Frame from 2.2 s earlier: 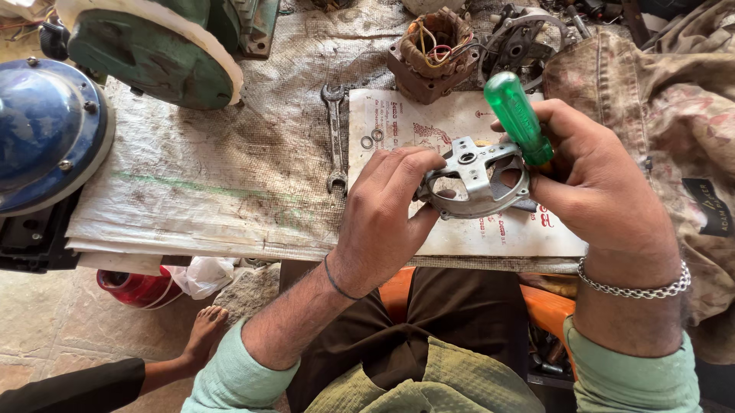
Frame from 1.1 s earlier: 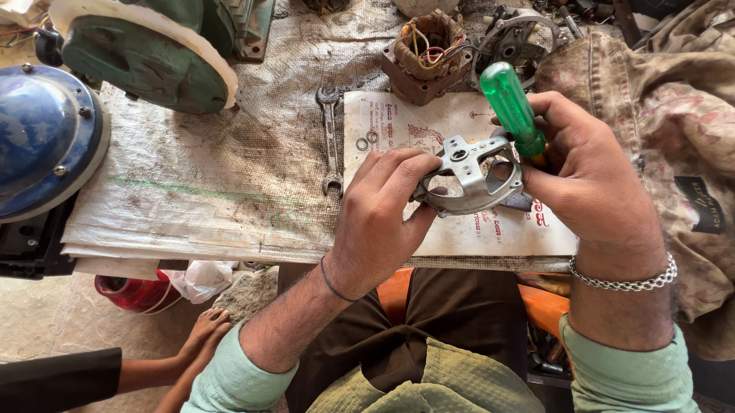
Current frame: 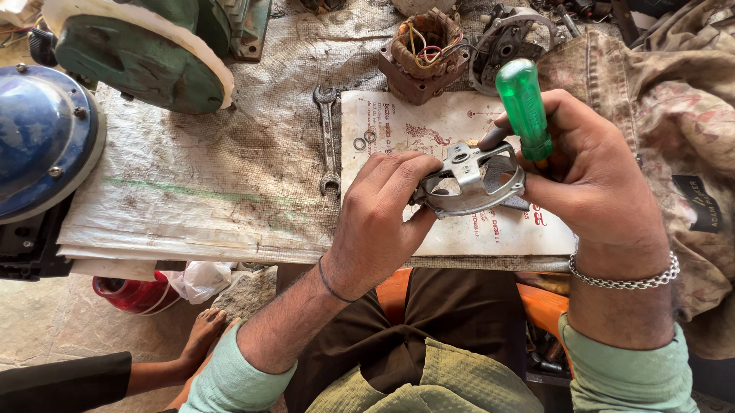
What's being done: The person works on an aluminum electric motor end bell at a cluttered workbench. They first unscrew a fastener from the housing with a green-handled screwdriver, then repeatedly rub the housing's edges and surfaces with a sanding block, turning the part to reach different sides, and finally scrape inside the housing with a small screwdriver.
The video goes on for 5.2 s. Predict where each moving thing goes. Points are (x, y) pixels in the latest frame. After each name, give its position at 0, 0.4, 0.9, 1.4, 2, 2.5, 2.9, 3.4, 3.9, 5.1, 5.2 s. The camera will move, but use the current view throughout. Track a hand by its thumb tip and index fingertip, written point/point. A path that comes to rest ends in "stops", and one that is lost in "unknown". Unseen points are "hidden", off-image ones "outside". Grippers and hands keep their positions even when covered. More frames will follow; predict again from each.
aluminum motor end bell with shaft: (469, 179) (469, 175) (459, 170) (445, 157) (440, 159) (439, 158) (438, 159) (438, 158) (439, 158) (440, 170) (436, 169)
green-handled screwdriver: (533, 137) (532, 133) (606, 119) (540, 156) (501, 179) (486, 183) (489, 176) (487, 179) (483, 185) (552, 136) (552, 138)
left hand: (429, 204)/(435, 164) (430, 205)/(434, 164) (445, 203)/(432, 141) (446, 193)/(404, 111) (449, 211)/(395, 119) (447, 205)/(398, 123) (446, 208)/(397, 124) (446, 207)/(399, 122) (446, 206)/(398, 124) (445, 213)/(412, 141) (448, 211)/(416, 140)
right hand: (509, 178)/(510, 126) (508, 169)/(510, 118) (598, 129)/(620, 97) (535, 176)/(654, 118) (509, 192)/(591, 149) (492, 193)/(557, 161) (492, 186)/(558, 145) (488, 194)/(545, 147) (479, 195)/(550, 153) (551, 157)/(658, 95) (557, 149)/(661, 106)

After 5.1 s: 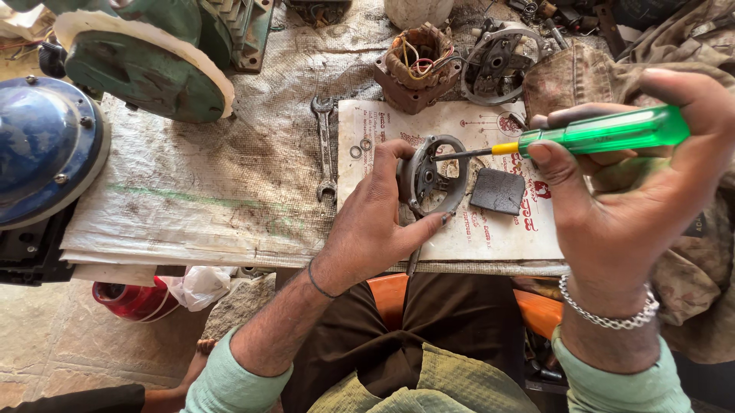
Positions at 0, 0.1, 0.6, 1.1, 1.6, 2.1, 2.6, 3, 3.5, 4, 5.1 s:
green-handled screwdriver: (542, 143) (543, 146) (539, 144) (532, 150) (538, 148) (535, 146) (538, 147) (537, 142) (536, 140) (537, 146) (517, 165)
left hand: (440, 219)/(408, 149) (443, 217)/(411, 148) (438, 215)/(406, 140) (437, 218)/(416, 149) (436, 219)/(416, 149) (436, 219)/(414, 148) (437, 220)/(418, 149) (437, 219)/(418, 150) (438, 217)/(415, 146) (435, 218)/(412, 131) (435, 218)/(410, 120)
right hand: (542, 164)/(642, 104) (548, 156)/(645, 115) (546, 159)/(624, 108) (542, 158)/(623, 113) (540, 154)/(637, 119) (539, 150)/(641, 112) (538, 160)/(637, 119) (543, 142)/(667, 88) (537, 145)/(637, 112) (541, 153)/(650, 107) (516, 172)/(615, 126)

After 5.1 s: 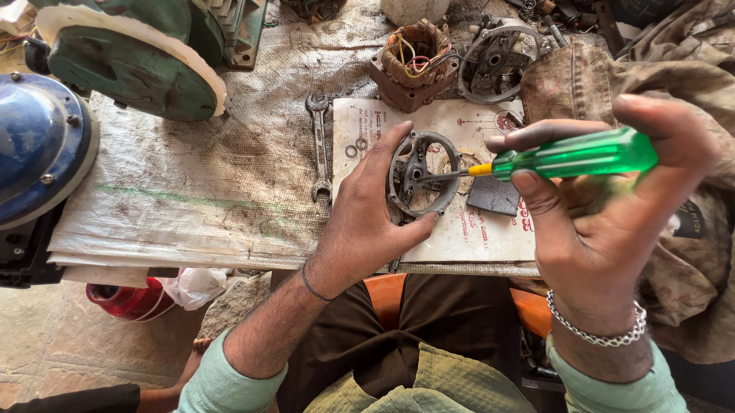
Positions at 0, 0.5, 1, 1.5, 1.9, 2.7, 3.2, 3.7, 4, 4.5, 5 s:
aluminum motor end bell with shaft: (423, 174) (422, 174) (424, 174) (429, 178) (425, 178) (432, 194) (434, 194) (435, 195) (436, 195) (436, 194) (437, 170)
green-handled screwdriver: (514, 165) (508, 161) (509, 162) (493, 188) (590, 148) (546, 154) (527, 174) (534, 190) stops
dark gray sanding block: (493, 194) (493, 194) (493, 194) (493, 194) (493, 194) (493, 194) (493, 194) (497, 189) (504, 175) (520, 148) (492, 156)
left hand: (432, 218)/(406, 119) (431, 217)/(408, 119) (431, 219)/(410, 120) (433, 223)/(415, 122) (438, 226)/(400, 120) (448, 238)/(403, 147) (451, 240)/(406, 149) (453, 239)/(407, 149) (453, 240)/(407, 149) (452, 240)/(410, 147) (457, 225)/(384, 120)
right hand: (513, 172)/(614, 126) (505, 161)/(597, 124) (508, 163)/(604, 126) (492, 202)/(564, 160) (584, 172)/(659, 137) (542, 178)/(587, 157) (535, 185)/(547, 164) (498, 212)/(505, 167) (503, 205)/(513, 153) (513, 173)/(539, 124) (476, 200)/(475, 141)

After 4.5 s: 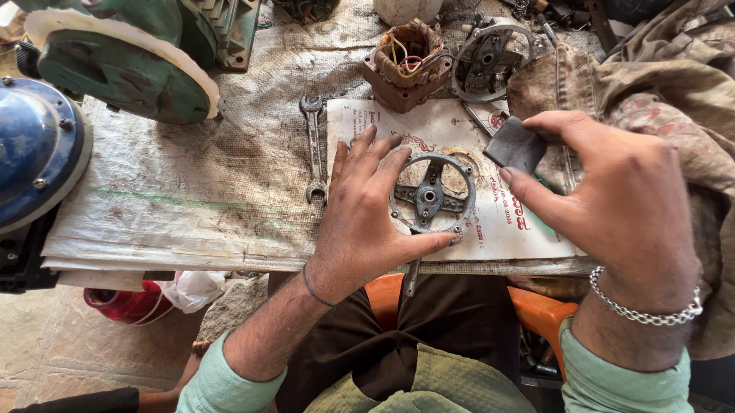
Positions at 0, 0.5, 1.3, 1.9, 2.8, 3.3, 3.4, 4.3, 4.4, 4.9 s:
aluminum motor end bell with shaft: (432, 194) (432, 169) (395, 178) (424, 178) (418, 196) (427, 198) stops
dark gray sanding block: (514, 147) (486, 155) (486, 155) (477, 164) (495, 162) (499, 186) (511, 181) (502, 187) (505, 183) (502, 190)
left hand: (449, 239)/(406, 147) (453, 224)/(379, 120) (373, 178)/(374, 110) (423, 197)/(422, 132) (396, 166)/(422, 143) (442, 217)/(429, 140) (443, 222)/(427, 129) (459, 240)/(388, 119) (458, 240)/(386, 122) (446, 234)/(384, 116)
right hand: (508, 171)/(533, 122) (472, 199)/(469, 140) (441, 260)/(455, 140) (484, 182)/(493, 123) (468, 143)/(476, 121) (475, 191)/(477, 169) (488, 178)/(508, 168) (473, 205)/(487, 191) (483, 192)/(495, 184) (483, 202)/(486, 178)

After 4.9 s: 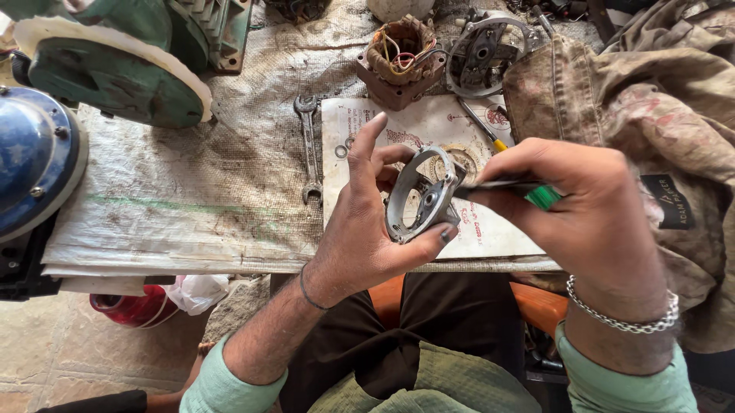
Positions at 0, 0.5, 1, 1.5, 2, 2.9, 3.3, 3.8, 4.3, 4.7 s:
dark gray sanding block: (500, 186) (491, 205) (501, 215) (504, 203) (517, 216) (472, 200) (472, 184) (457, 205) (490, 181) (484, 195)
left hand: (445, 232)/(380, 114) (446, 238)/(384, 119) (453, 253)/(391, 132) (450, 254)/(388, 140) (449, 248)/(386, 139) (461, 280)/(423, 148) (452, 250)/(424, 134) (446, 248)/(412, 136) (456, 259)/(429, 144) (454, 258)/(426, 140)
right hand: (482, 198)/(484, 174) (505, 196)/(485, 183) (502, 213)/(488, 204) (499, 212)/(487, 191) (505, 231)/(497, 205) (448, 193)/(463, 167) (452, 176)/(467, 156) (442, 189)/(455, 182) (468, 175)/(477, 173) (455, 190)/(462, 186)

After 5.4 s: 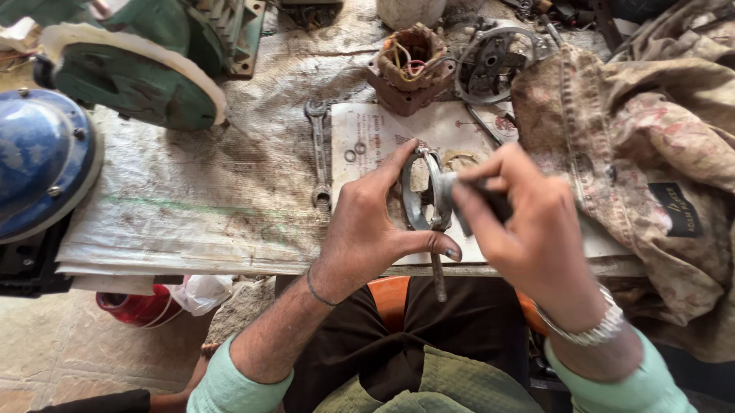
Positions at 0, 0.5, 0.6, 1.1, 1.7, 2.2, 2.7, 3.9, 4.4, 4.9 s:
aluminum motor end bell with shaft: (426, 190) (424, 189) (426, 189) (427, 196) (428, 204) (429, 207) (425, 207) stops
dark gray sanding block: (482, 203) (478, 216) (479, 202) (480, 189) (490, 192) (490, 194) (486, 198) (489, 216) (510, 208) (512, 183)
left hand: (457, 259)/(411, 139) (458, 252)/(407, 128) (452, 247)/(413, 135) (457, 254)/(416, 129) (461, 255)/(431, 144) (456, 262)/(433, 147) (450, 263)/(424, 148) stops
right hand: (460, 189)/(472, 185) (446, 210)/(455, 196) (459, 191)/(471, 181) (451, 178)/(463, 164) (460, 183)/(469, 172) (461, 182)/(467, 169) (454, 195)/(464, 185) (457, 231)/(454, 208) (488, 206)/(489, 189) (477, 175)/(486, 167)

